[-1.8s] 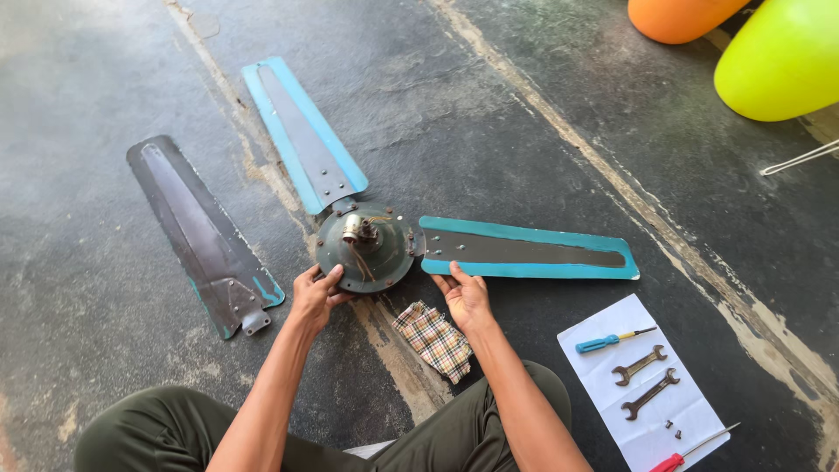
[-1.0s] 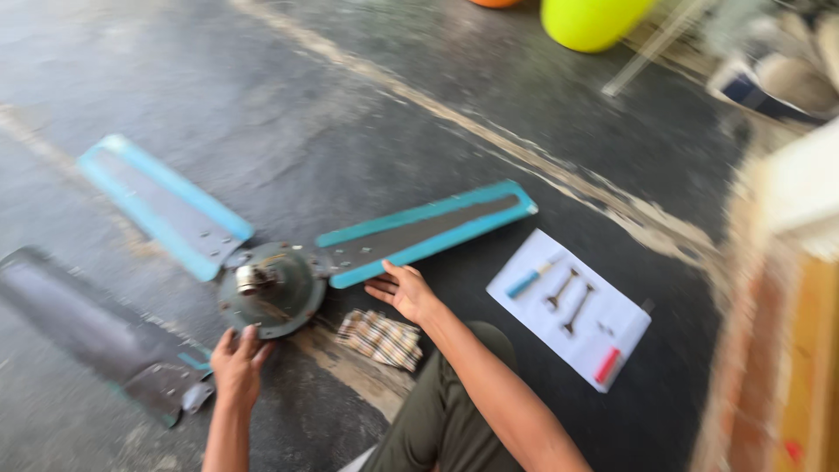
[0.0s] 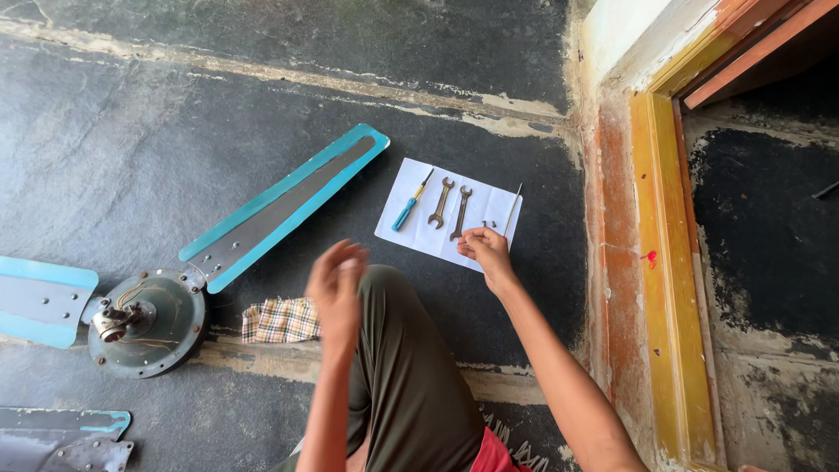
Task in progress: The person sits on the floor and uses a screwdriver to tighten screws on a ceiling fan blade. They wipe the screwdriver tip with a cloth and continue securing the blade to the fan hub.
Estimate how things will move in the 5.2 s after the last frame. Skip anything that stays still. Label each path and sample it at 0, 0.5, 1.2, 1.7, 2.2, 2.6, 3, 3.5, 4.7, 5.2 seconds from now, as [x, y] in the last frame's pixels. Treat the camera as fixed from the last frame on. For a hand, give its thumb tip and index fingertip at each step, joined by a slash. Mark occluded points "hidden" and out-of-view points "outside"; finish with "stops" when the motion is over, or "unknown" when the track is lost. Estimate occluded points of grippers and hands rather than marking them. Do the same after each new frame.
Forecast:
red-handled screwdriver: [509, 220] [509, 234] [464, 242] [418, 258] [333, 300] [175, 443] [205, 397] [208, 400] [157, 470] outside
checked cloth: [281, 321] [281, 321] [281, 321] [281, 321] [281, 321] [281, 321] [281, 321] [267, 327] [219, 315] [192, 320]
left hand: [350, 262]/[348, 243] [418, 238]/[412, 228] [418, 234]/[416, 229] [413, 221]/[416, 224] [331, 255]/[334, 254] [202, 371]/[213, 364] [237, 363]/[227, 360] [238, 337]/[238, 337] [199, 337]/[207, 331] [181, 347]/[184, 329]
right hand: [470, 236]/[464, 236] [488, 257]/[507, 251] [454, 274]/[461, 263] [441, 283]/[431, 275] [409, 281]/[404, 275] [295, 374]/[290, 368] [284, 358]/[281, 375] [277, 361]/[275, 377] [259, 403]/[269, 403] [250, 413]/[225, 384]

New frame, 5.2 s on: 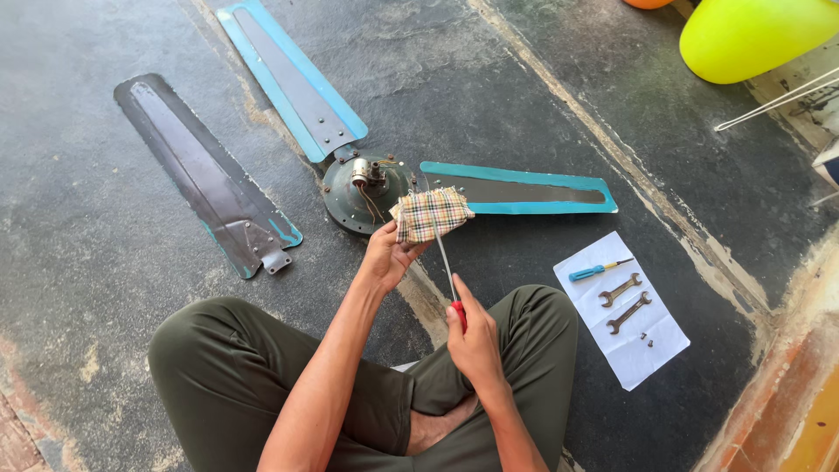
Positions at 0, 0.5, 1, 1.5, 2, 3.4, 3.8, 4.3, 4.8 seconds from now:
red-handled screwdriver: [450, 279] [438, 272] [430, 274] [433, 277] [437, 276] [455, 279] [450, 271] [460, 263] [464, 233]
checked cloth: [431, 214] [430, 209] [432, 208] [433, 211] [440, 207] [463, 218] [444, 220] [438, 250] [439, 268]
left hand: [406, 225]/[416, 215] [404, 226]/[412, 218] [406, 225]/[414, 217] [408, 228]/[415, 220] [410, 222]/[422, 216] [430, 224]/[441, 221] [412, 232]/[421, 226] [410, 249]/[421, 250] [401, 266]/[403, 259]
right hand: [451, 307]/[456, 274] [446, 309]/[445, 277] [439, 299]/[433, 277] [440, 295]/[433, 274] [438, 306]/[442, 274] [459, 310]/[461, 276] [454, 302]/[456, 270] [460, 293]/[466, 264] [472, 251]/[480, 240]

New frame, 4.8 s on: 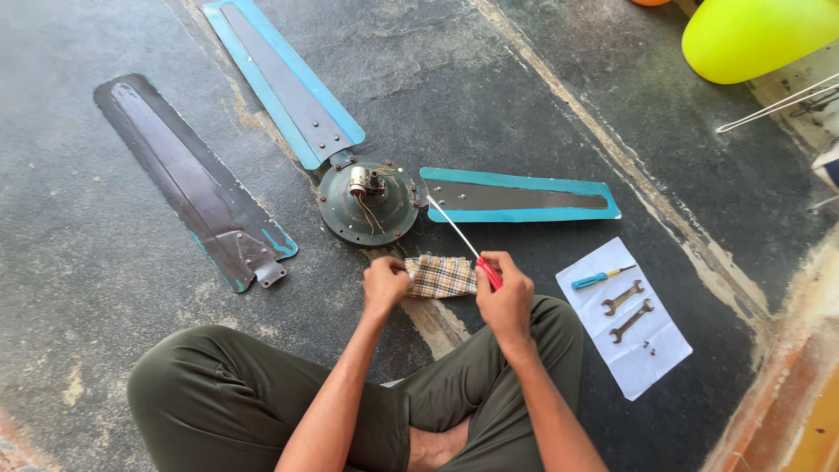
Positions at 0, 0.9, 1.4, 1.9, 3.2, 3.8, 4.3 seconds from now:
red-handled screwdriver: [469, 246] [464, 228] [454, 196] [435, 171] stops
left hand: [401, 274]/[402, 266] [386, 239]/[390, 243] [386, 239]/[388, 240] stops
right hand: [478, 266]/[486, 254] [476, 240]/[478, 227] [461, 194]/[464, 180] [465, 106]/[447, 143] [468, 108]/[459, 151] [458, 111]/[457, 156] [462, 113]/[453, 143]

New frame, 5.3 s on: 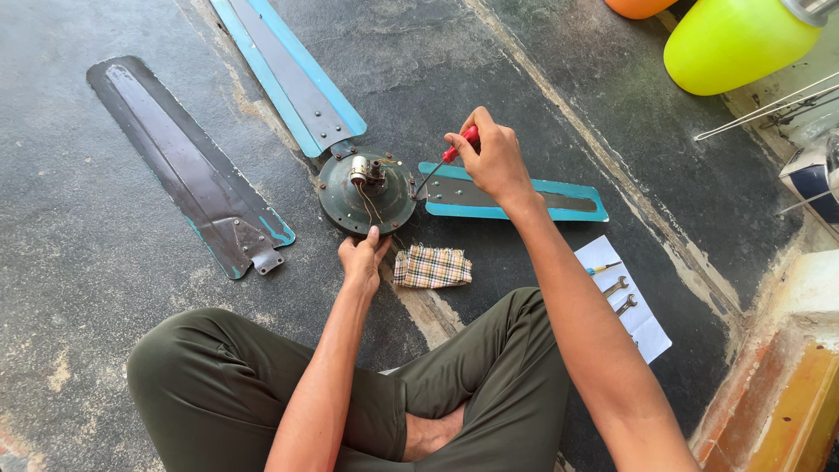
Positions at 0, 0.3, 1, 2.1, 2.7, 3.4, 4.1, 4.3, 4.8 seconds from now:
red-handled screwdriver: [442, 163] [441, 164] [439, 168] [418, 160] [413, 143] [428, 154] [429, 154] [423, 149] [427, 146]
ceiling fan with two blue-edged blades: [367, 193] [364, 192] [350, 178] [356, 175] [356, 175] [350, 178] [347, 176] [344, 175] [341, 170]
left hand: [374, 229]/[372, 227] [368, 227]/[367, 227] [342, 213]/[344, 213] [392, 164]/[397, 131] [406, 130]/[432, 86] [430, 134]/[435, 114] [429, 131]/[442, 113] [421, 126]/[430, 110] [429, 128]/[437, 110]
right hand: [448, 136]/[463, 140] [452, 140]/[462, 140] [457, 149]/[464, 149] [418, 146]/[422, 120] [466, 225]/[458, 234] [471, 237]/[468, 231] [467, 235]/[464, 229] stops

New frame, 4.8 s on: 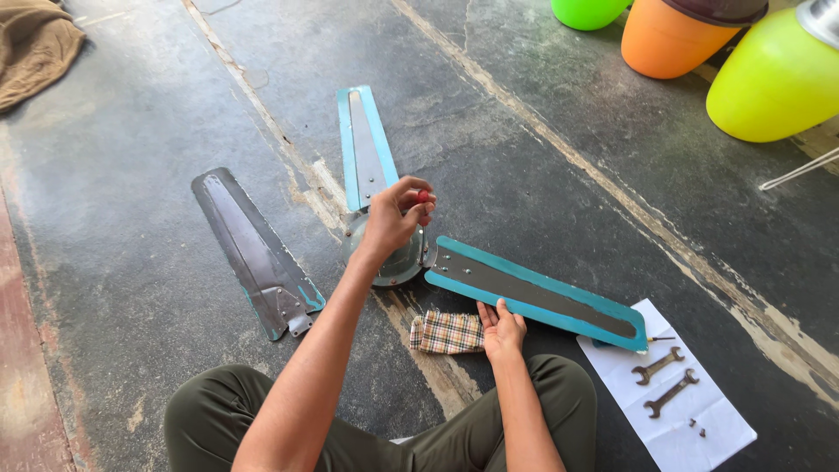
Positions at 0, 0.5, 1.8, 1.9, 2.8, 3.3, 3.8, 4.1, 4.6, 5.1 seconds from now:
left hand: [424, 207]/[430, 191] [417, 202]/[415, 192] [421, 205]/[432, 191] [420, 206]/[429, 195] [417, 207]/[427, 190] [421, 209]/[424, 196] [425, 203]/[406, 197] [411, 206]/[422, 185] [422, 210]/[420, 202] [433, 213]/[417, 205]

